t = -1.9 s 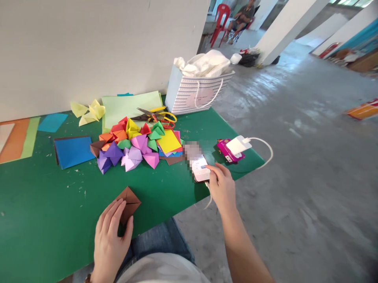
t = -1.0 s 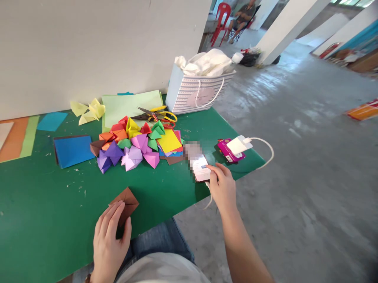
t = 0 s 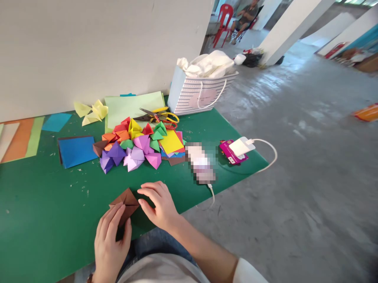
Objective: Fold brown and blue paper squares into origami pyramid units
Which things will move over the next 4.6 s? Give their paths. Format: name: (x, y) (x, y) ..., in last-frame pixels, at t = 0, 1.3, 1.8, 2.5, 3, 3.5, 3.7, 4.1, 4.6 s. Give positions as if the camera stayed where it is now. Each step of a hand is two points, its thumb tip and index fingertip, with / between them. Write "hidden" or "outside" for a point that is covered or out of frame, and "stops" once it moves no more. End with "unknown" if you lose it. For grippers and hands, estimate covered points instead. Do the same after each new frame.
brown origami paper: (125, 207) (124, 208) (123, 206) (129, 205) (130, 205) (131, 213) (130, 214) (133, 213) (136, 213)
left hand: (126, 219)/(125, 205) (123, 222)/(121, 211) (113, 221)/(106, 200) (122, 208)/(119, 197) (125, 211)/(120, 202) (117, 211)/(120, 206) (119, 212)/(121, 206) (126, 211)/(125, 206) (131, 215)/(130, 205)
right hand: (142, 200)/(139, 193) (134, 214)/(131, 206) (139, 215)/(136, 211) (141, 207)/(136, 205) (144, 203)/(134, 200) (138, 217)/(133, 204) (142, 212)/(134, 204) (142, 206)/(135, 203) (142, 203)/(136, 200)

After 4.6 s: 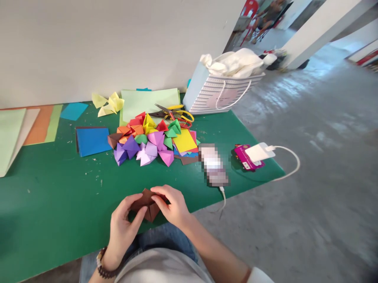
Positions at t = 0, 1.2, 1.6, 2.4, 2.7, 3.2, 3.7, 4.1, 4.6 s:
brown origami paper: (148, 205) (136, 208) (131, 207) (126, 187) (116, 174) (122, 174) (121, 173) (120, 176) (121, 179)
left hand: (143, 207)/(141, 197) (127, 208)/(132, 196) (122, 203)/(134, 194) (118, 190)/(125, 175) (109, 176)/(111, 166) (114, 177)/(116, 167) (113, 174)/(120, 172) (108, 173)/(118, 170) (111, 177)/(118, 169)
right hand: (154, 197)/(149, 193) (152, 207)/(143, 206) (149, 207)/(138, 206) (140, 196)/(129, 189) (125, 176)/(117, 162) (123, 161)/(124, 162) (123, 170)/(124, 167) (132, 172)/(121, 176) (130, 174)/(118, 178)

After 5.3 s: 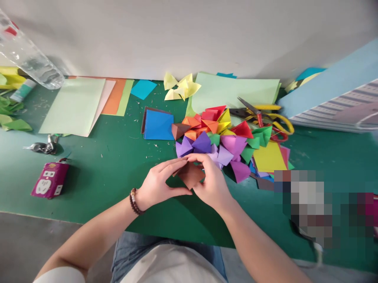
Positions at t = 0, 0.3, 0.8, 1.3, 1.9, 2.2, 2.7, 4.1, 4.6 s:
brown origami paper: (190, 175) (189, 174) (180, 169) (182, 171) (180, 169) (182, 173) (185, 179) (183, 176) (181, 176)
left hand: (192, 194)/(190, 163) (179, 175)/(188, 162) (176, 166)/(178, 169) (175, 166)/(178, 169) (176, 170)/(178, 171) (175, 167)/(173, 178) (174, 172)/(189, 170) (179, 171)/(180, 168) (175, 169)/(179, 171)
right hand: (191, 176)/(187, 162) (187, 176)/(185, 160) (185, 169)/(182, 161) (189, 164)/(183, 161) (188, 171)/(182, 161) (187, 169)/(182, 162) (192, 168)/(186, 168) (187, 166)/(181, 167) (183, 169)/(180, 169)

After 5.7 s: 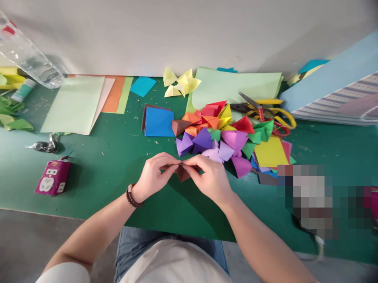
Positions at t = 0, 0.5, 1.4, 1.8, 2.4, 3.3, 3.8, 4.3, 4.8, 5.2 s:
brown origami paper: (182, 172) (181, 175) (177, 164) (174, 167) (173, 174) (175, 180) (180, 169) (181, 163) stops
left hand: (177, 165)/(182, 165) (176, 165)/(177, 168) (175, 165)/(170, 168) (171, 169)/(176, 177) (177, 171)/(177, 171) (183, 180)/(184, 168) (184, 175)/(185, 156) (176, 166)/(174, 181) (173, 163)/(170, 179) (172, 160)/(172, 173)
right hand: (186, 165)/(183, 167) (184, 166)/(181, 166) (186, 165)/(179, 161) (184, 170)/(174, 166) (185, 173)/(175, 174) (185, 178)/(183, 183) (192, 169)/(190, 172) (187, 166)/(190, 168) (189, 166)/(185, 161) (191, 165)/(185, 160)

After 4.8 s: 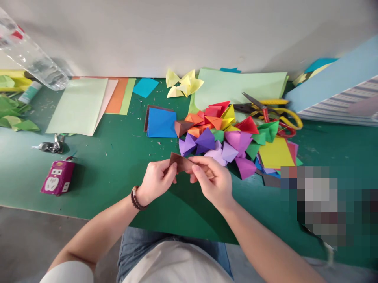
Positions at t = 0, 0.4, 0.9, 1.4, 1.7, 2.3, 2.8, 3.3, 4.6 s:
left hand: (175, 164)/(173, 180) (175, 161)/(175, 174) (180, 165)/(176, 181) (179, 164)/(173, 180) (183, 167)/(179, 176) (178, 166)/(184, 167) (180, 173)/(180, 180) (185, 177)/(180, 185) (181, 168)/(182, 178)
right hand: (192, 167)/(188, 162) (195, 166)/(188, 161) (192, 164)/(185, 157) (196, 165)/(185, 155) (202, 166)/(193, 157) (196, 173)/(191, 155) (189, 172)/(184, 168) (187, 172)/(182, 172) (189, 171)/(186, 167)

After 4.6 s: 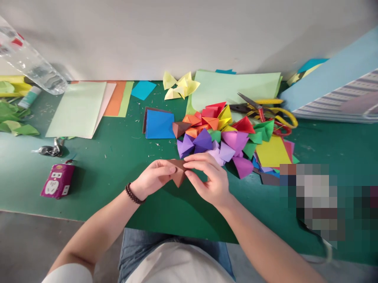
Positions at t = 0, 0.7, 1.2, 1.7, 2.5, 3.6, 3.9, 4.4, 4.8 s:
brown origami paper: (178, 171) (180, 166) (175, 129) (174, 121) stops
smartphone: (317, 203) (317, 203) (317, 203) (317, 203) (326, 191) (298, 204) stops
left hand: (179, 169)/(180, 179) (174, 162)/(184, 171) (156, 145)/(170, 150) (169, 153)/(168, 143) (202, 214)/(213, 207) (195, 213)/(207, 211) stops
right hand: (187, 171)/(183, 168) (188, 170)/(185, 167) (174, 121)/(176, 123) (189, 170)/(186, 165) (307, 207)/(356, 200) (281, 226)/(322, 217) (281, 226)/(322, 216) (280, 225)/(320, 215) (281, 227)/(314, 216)

